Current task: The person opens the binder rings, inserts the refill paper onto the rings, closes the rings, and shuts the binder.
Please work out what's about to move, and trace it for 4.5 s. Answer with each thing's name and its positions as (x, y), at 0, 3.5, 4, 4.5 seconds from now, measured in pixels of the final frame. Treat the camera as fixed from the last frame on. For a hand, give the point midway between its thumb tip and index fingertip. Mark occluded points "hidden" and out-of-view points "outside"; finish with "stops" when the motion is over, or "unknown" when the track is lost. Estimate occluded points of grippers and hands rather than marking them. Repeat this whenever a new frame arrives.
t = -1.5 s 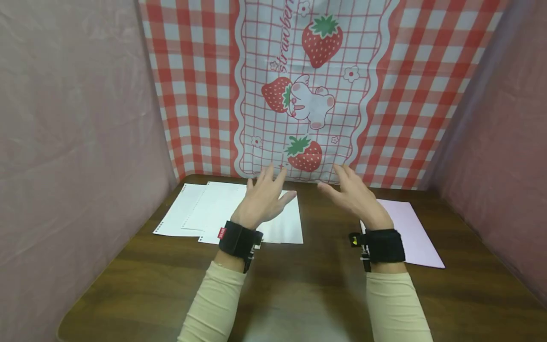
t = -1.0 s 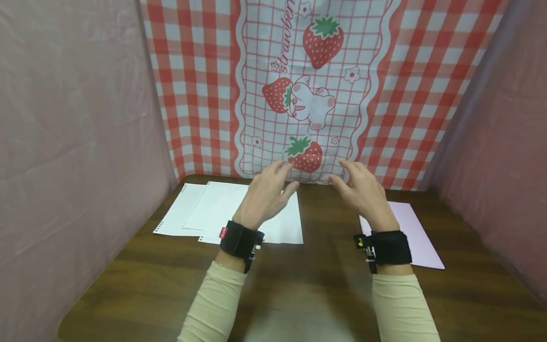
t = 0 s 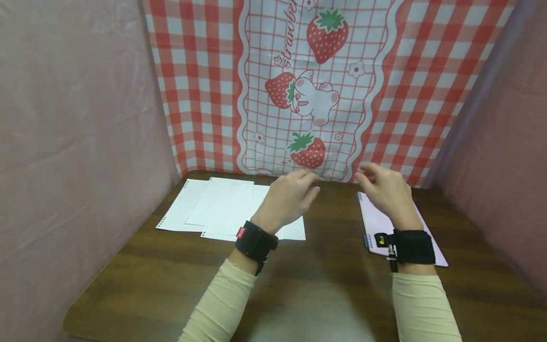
left hand: (323, 186) (377, 272) stops
right hand: (361, 170) (440, 221) (444, 215) unknown

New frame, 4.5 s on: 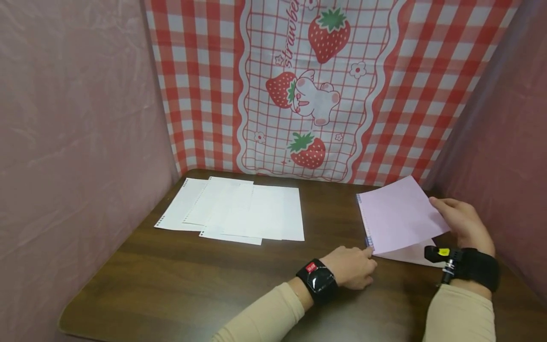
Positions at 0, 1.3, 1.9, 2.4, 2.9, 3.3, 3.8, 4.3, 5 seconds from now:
lilac ring binder: (402, 220) (383, 216) (378, 217) (375, 221) (377, 216) (375, 216) (372, 216) (370, 217) (368, 219)
left hand: (377, 273) (369, 212) (355, 200) (347, 192) (344, 190) (338, 193) (328, 191) (322, 202) (324, 214)

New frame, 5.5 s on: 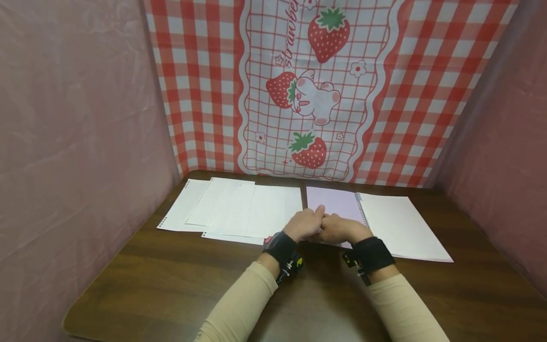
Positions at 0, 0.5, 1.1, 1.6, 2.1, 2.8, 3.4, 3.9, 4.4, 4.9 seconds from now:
left hand: (325, 218) (326, 221) (326, 222) (326, 224) (341, 232) (377, 260) stops
right hand: (313, 234) (315, 239) (318, 236) (339, 226) (363, 234) (383, 249) stops

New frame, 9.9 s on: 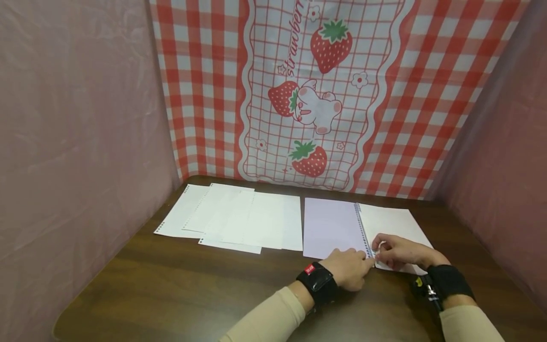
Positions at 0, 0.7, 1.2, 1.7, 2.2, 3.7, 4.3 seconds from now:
left hand: (376, 269) (375, 272) (375, 271) (372, 271) (371, 272) (362, 249) (360, 252)
right hand: (377, 253) (376, 252) (377, 252) (378, 253) (378, 254) (362, 217) (360, 217)

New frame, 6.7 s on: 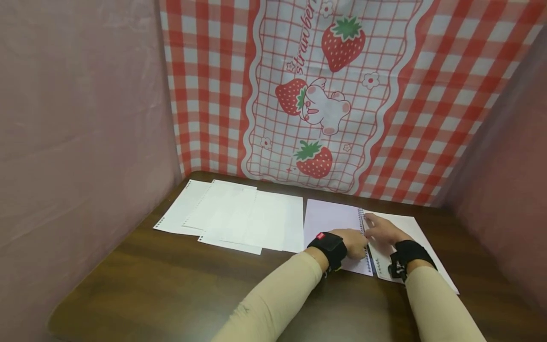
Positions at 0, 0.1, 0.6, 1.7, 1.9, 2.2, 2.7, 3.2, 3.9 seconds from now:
left hand: (364, 252) (363, 246) (367, 231) stops

